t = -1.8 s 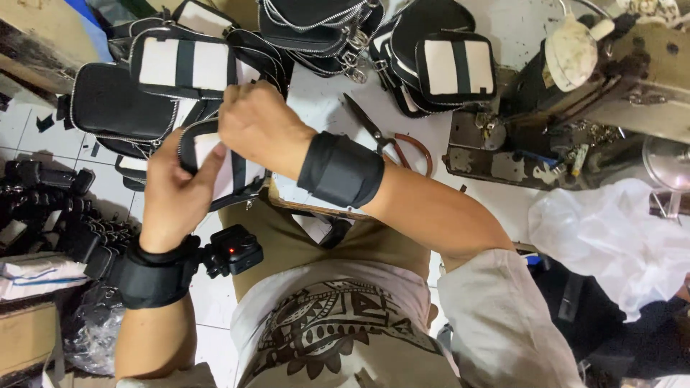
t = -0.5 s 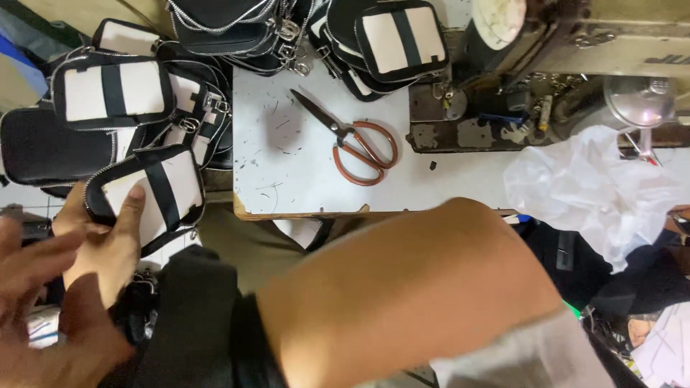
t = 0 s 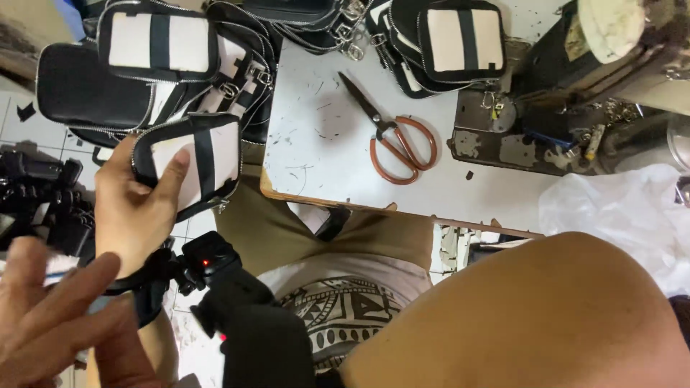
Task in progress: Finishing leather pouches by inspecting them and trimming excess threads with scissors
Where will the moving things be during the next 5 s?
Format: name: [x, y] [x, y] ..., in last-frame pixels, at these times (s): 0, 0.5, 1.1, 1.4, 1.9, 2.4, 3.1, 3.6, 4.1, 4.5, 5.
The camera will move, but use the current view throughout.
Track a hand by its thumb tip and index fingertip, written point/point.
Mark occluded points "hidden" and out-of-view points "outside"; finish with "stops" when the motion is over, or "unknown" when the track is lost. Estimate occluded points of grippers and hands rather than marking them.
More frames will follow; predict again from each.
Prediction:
black zippered pouch with white lining: [190, 164] [183, 180] [157, 168] [135, 135] outside outside outside stops
black zippered pouch with white lining: [461, 41] [461, 41] [461, 41] [461, 41] [461, 41] [461, 41] [448, 42] [385, 77] [112, 78] [70, 122] outside
left hand: [181, 153]/[167, 165] [187, 159]/[178, 171] [164, 144]/[153, 149] [139, 112]/[127, 113] outside [290, 52]/outside [279, 84]/outside [249, 98]/[222, 24] [273, 154]/[230, 71] [214, 116]/[213, 94] [219, 105]/[209, 90]

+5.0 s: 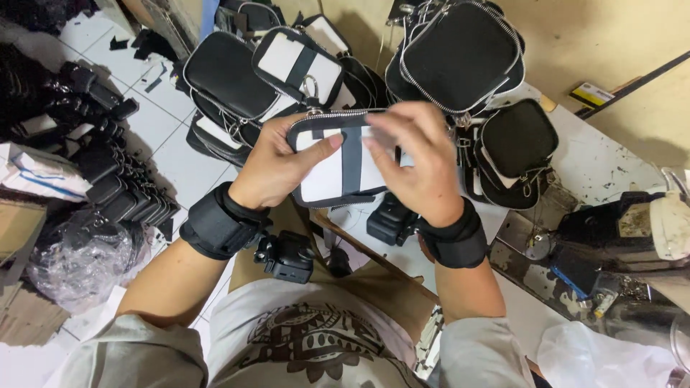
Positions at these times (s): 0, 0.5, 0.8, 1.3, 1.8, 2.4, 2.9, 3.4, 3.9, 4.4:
black zippered pouch with white lining: [345, 158] [332, 174] [336, 174] [340, 177] [344, 178] [359, 178] [352, 182] [354, 180] [353, 189] [349, 200]
left hand: [345, 138]/[344, 124] [346, 142]/[348, 136] [344, 144]/[349, 138] [340, 146]/[346, 142] [340, 147]/[346, 144] [348, 149]/[350, 147] [347, 147]/[348, 143] [335, 149]/[331, 129] [334, 133]/[338, 131] [336, 146]/[344, 147]
right hand: [368, 134]/[369, 112] [353, 134]/[348, 131] [354, 139]/[352, 131] [360, 133]/[355, 135] [355, 138]/[351, 134] [361, 140]/[356, 134] [355, 141]/[352, 137] [372, 144]/[367, 114] [372, 145]/[369, 123] [369, 143]/[366, 129]

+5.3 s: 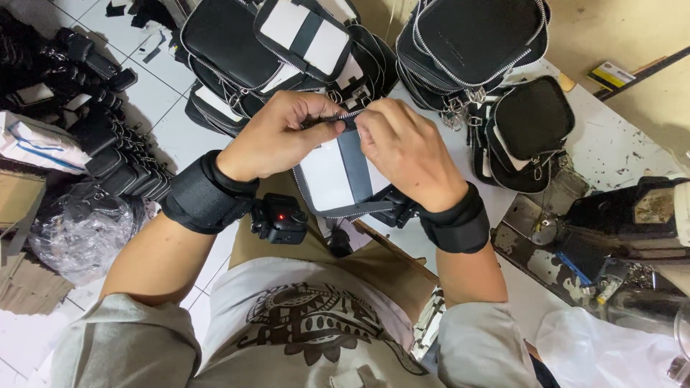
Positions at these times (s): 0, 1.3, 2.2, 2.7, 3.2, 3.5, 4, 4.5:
black zippered pouch with white lining: [347, 167] [346, 162] [346, 92] [344, 144] [341, 146] [341, 148] [335, 151] [334, 155]
left hand: [339, 122]/[352, 120] [339, 121]/[347, 119] [310, 101]/[269, 43] [348, 128]/[342, 111] [355, 125]/[351, 109] [351, 127]/[348, 116] [351, 127]/[347, 118] [353, 131]/[351, 127]
right hand: [364, 127]/[362, 127] [377, 117]/[372, 115] [371, 111]/[379, 79] [383, 118]/[390, 112] [368, 118]/[364, 112] [371, 120]/[365, 119] [365, 124]/[361, 119] [370, 119]/[368, 122]

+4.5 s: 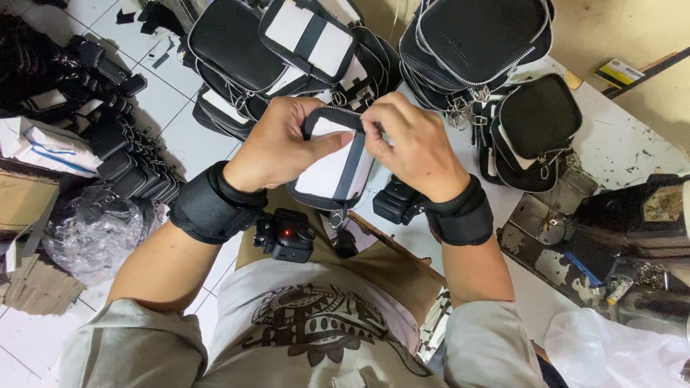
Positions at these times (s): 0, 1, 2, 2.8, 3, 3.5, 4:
left hand: [354, 133]/[352, 129] [352, 132]/[347, 124] [336, 135]/[332, 135] [349, 135]/[341, 136] [344, 136]/[336, 137] [347, 138]/[341, 137] [345, 142]/[350, 132]
right hand: [372, 121]/[370, 125] [363, 128]/[359, 130] [359, 134]/[356, 134] [357, 130]/[353, 133] [358, 129]/[356, 132] [354, 130]/[358, 137] [355, 128]/[352, 128]

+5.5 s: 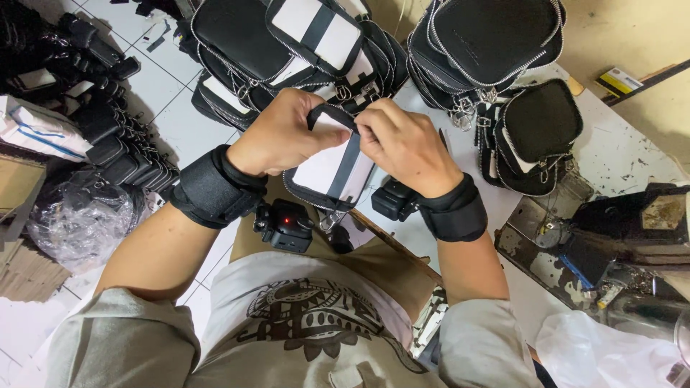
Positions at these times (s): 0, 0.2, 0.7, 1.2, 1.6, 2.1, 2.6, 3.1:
left hand: [354, 134]/[348, 134] [353, 137]/[345, 138] [352, 136]/[344, 137] [348, 138]/[340, 139] [359, 125]/[352, 124] [356, 124]/[346, 131] [355, 127]/[359, 125] [356, 126]/[355, 128]
right hand: [365, 125]/[363, 128] [365, 126]/[362, 130] [367, 119]/[365, 125] [362, 122]/[365, 128] [366, 117]/[364, 122] [371, 115]/[371, 119] [366, 121]/[366, 110] [369, 122]/[372, 116]

